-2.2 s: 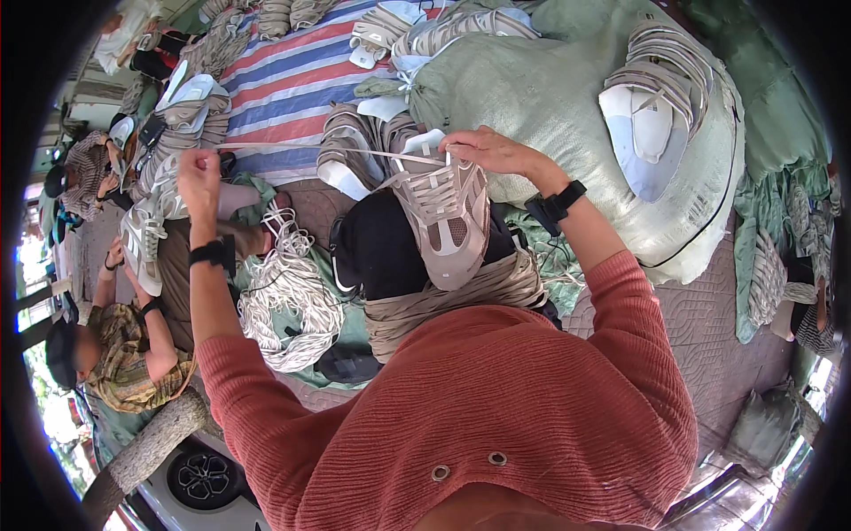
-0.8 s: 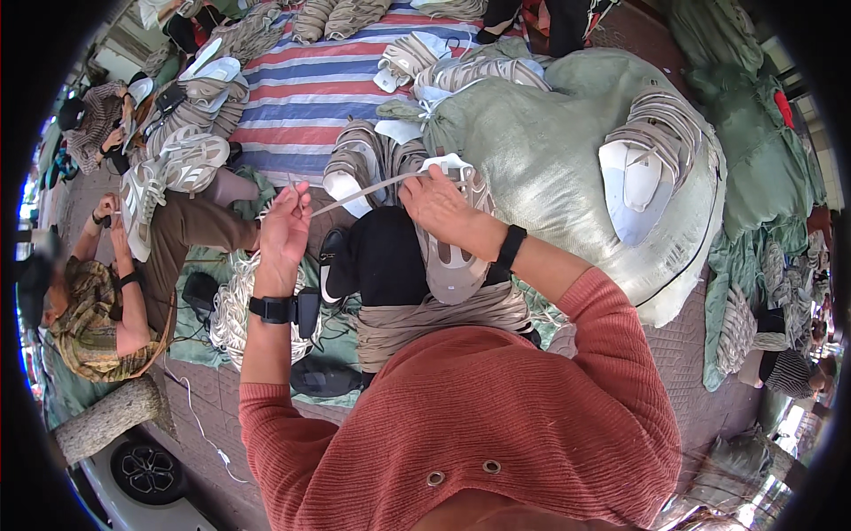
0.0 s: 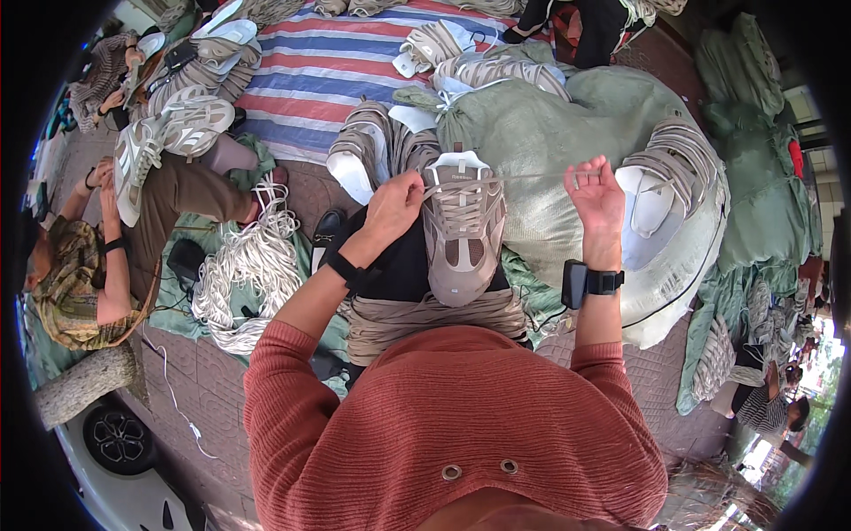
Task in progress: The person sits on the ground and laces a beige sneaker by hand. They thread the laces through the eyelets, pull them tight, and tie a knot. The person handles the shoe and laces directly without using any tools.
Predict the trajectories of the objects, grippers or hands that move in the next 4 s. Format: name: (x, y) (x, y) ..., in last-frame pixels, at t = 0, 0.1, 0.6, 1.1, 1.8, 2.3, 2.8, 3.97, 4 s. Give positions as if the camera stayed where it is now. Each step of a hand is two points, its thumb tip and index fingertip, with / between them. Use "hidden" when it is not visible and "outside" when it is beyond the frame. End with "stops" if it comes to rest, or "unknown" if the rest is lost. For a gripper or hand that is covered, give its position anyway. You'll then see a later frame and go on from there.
beige shoelace: (465, 190) (474, 189) (456, 200) (432, 204) (459, 198) (468, 208) (455, 197) (460, 205) (460, 205)
left hand: (418, 187)/(419, 186) (420, 187)/(420, 186) (427, 183)/(425, 181) (419, 188)/(416, 183) (418, 188)/(421, 182) (463, 206)/(478, 186) (434, 157)/(433, 153) (462, 177)/(467, 173) (464, 179)/(468, 175)
right hand: (607, 163)/(602, 158) (600, 163)/(596, 160) (452, 185)/(444, 177) (434, 188)/(428, 176) (550, 174)/(545, 176) (492, 188)/(485, 185) (500, 188)/(497, 182) (480, 185)/(485, 190) (480, 183)/(485, 189)

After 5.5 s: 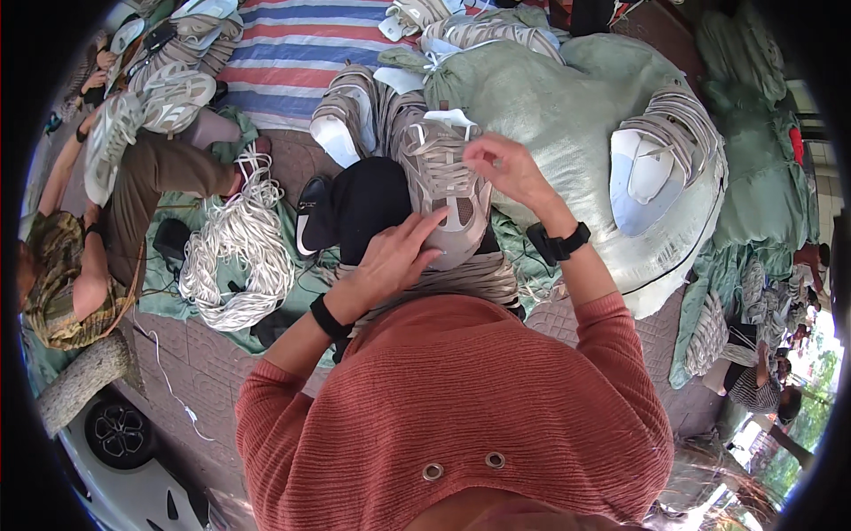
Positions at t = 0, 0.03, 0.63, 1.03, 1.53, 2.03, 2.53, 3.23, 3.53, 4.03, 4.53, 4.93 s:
beige sneaker upper: (445, 190) (446, 191) (448, 189) (447, 189) (540, 132) (543, 68) (522, 14) (583, 44) (596, 64) (458, 186) (443, 245) (451, 267)
beige sneaker upper: hidden hidden hidden hidden (462, 203) (429, 156) (356, 165) (427, 289) (409, 211) (345, 111) (427, 167) (434, 187)
beige shoelace: (443, 162) (444, 164) (445, 166) (447, 162) (552, 105) (577, 71) (565, 18) (627, 44) (625, 63) (461, 171) hidden hidden
left hand: (434, 250)/(445, 210) (434, 250)/(447, 211) (432, 253)/(450, 216) (414, 250)/(420, 208) (423, 216)/(414, 180) (405, 130)/(420, 69) (349, 150)/(395, 118) (425, 255)/(412, 231) (358, 184)/(370, 179) (310, 141)/(315, 122) (397, 169)/(365, 131) (425, 256)/(381, 202)
right hand: (474, 165)/(472, 156) (472, 172)/(471, 164) (469, 196)/(474, 185) (466, 113)/(461, 103) (549, 121)/(537, 114) (619, 94)/(621, 83) (636, 62)/(642, 50) (674, 74)/(679, 66) (667, 97)/(675, 91) (455, 102)/(441, 94) (472, 104)/(457, 99) (420, 105)/(411, 105)

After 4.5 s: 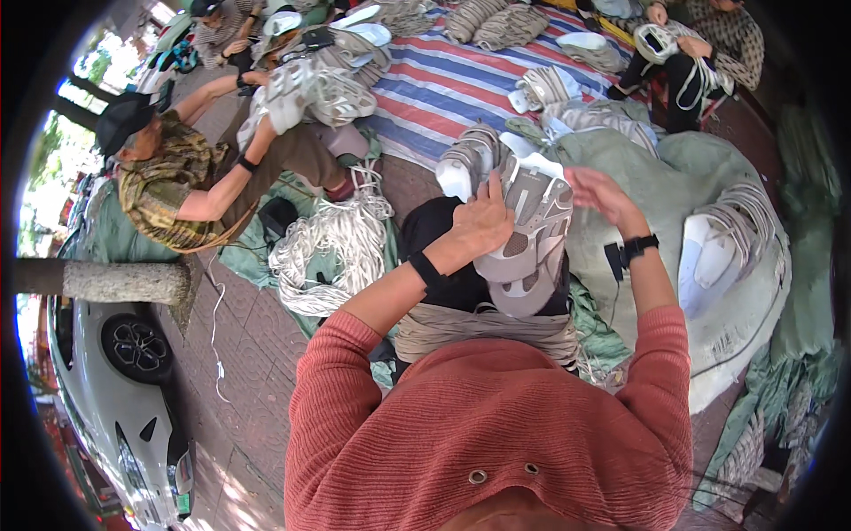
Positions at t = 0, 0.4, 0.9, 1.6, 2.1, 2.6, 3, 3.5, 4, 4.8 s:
beige sneaker upper: (524, 292) (526, 311) (530, 293) hidden hidden hidden hidden hidden hidden hidden
beige sneaker upper: (527, 219) (529, 234) (542, 216) (534, 241) (533, 250) (522, 252) (535, 238) stops
beige shoelace: hidden hidden hidden hidden hidden hidden hidden (535, 303) (532, 266) (525, 191)
left hand: (503, 209)/(484, 173) (510, 283)/(485, 230) (504, 272)/(490, 250) (491, 269)/(487, 246) (546, 260)/(509, 185) (536, 269)/(544, 222) (484, 331)/(483, 324) (532, 316)/(529, 314) (526, 263)/(514, 277) (352, 181)/(358, 185)
right hand: (571, 173)/(560, 168) (530, 165)/(523, 164) (565, 162)/(557, 157) (538, 172)/(532, 164) (542, 175)/(533, 173) (524, 179)/(517, 177) (535, 335)/(542, 329) (541, 310)/(546, 308) (541, 276)/(538, 292) (760, 213)/(758, 200)

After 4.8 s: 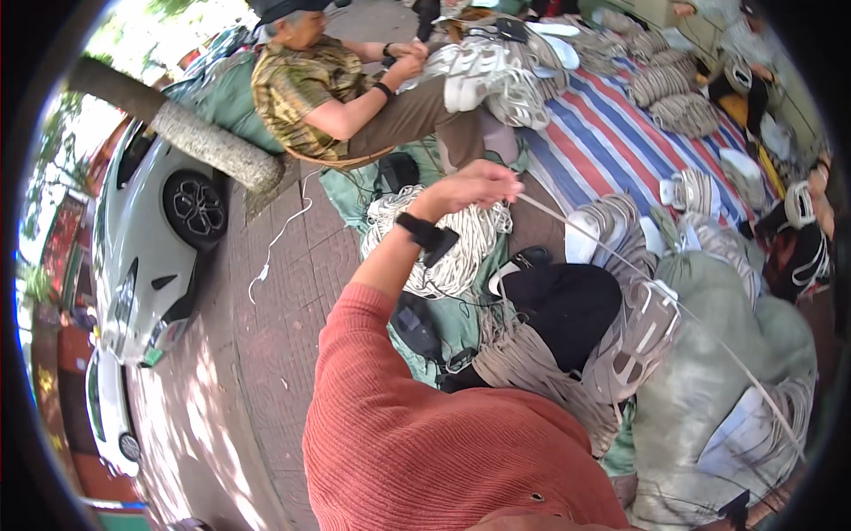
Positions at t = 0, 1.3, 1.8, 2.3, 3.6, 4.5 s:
beige sneaker upper: (634, 340) (636, 364) (637, 357) (638, 346) (651, 343) (664, 354)
beige shoelace: (658, 292) (668, 321) (642, 321) (602, 393) (624, 345) (621, 342)
left hand: (522, 189)/(522, 196) (660, 319)/(652, 317) (637, 318)/(646, 311) (624, 308)/(627, 290) (618, 329)/(619, 321) (618, 333)/(618, 330)
right hand: (804, 421)/(809, 407) (676, 337)/(680, 326) (641, 329)/(642, 327) (648, 350)/(652, 346) (638, 356)/(642, 350) (627, 348)/(631, 345)

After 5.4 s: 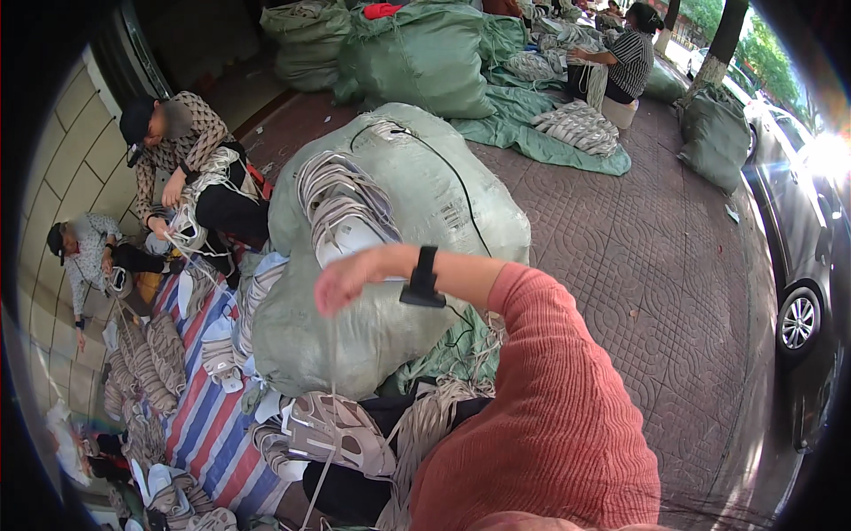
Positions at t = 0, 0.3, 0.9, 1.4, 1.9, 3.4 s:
beige shoelace: (334, 425) (321, 401) (327, 435) (319, 441) (322, 438) (299, 436)
left hand: (268, 504)/(265, 505) (246, 487)/(246, 487) (256, 438)/(269, 437) (245, 462)/(256, 460) (258, 462)/(268, 462) (259, 432)/(266, 427)
right hand: (332, 313)/(329, 312) (265, 200)/(260, 198) (290, 449)/(282, 446) (278, 356)/(277, 357) (269, 252)/(259, 259) (249, 433)/(247, 431)

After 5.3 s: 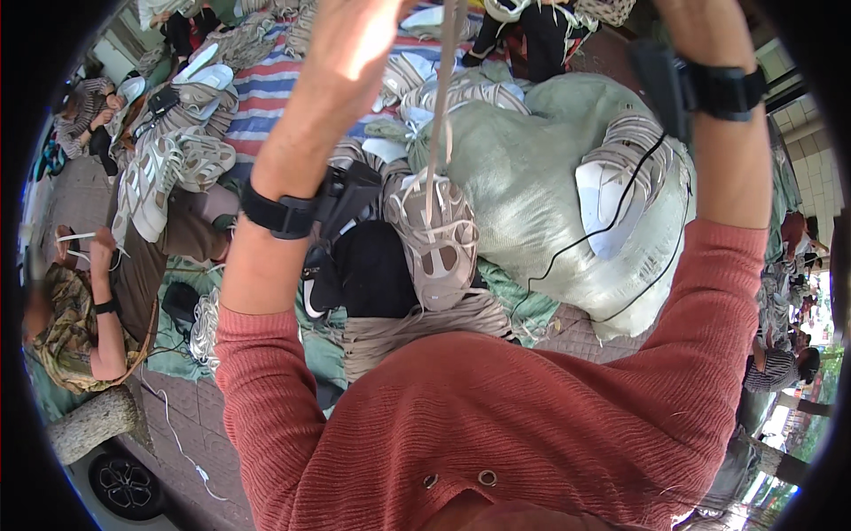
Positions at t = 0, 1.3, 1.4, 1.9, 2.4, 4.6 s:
beige sneaker upper: (437, 242) (435, 248) (431, 253) (434, 253) (469, 248) (438, 242)
beige shoelace: (435, 179) (460, 146) (441, 147) (327, 99) (400, 58) (432, 190)
left hand: outside outside/(461, 26) outside unknown

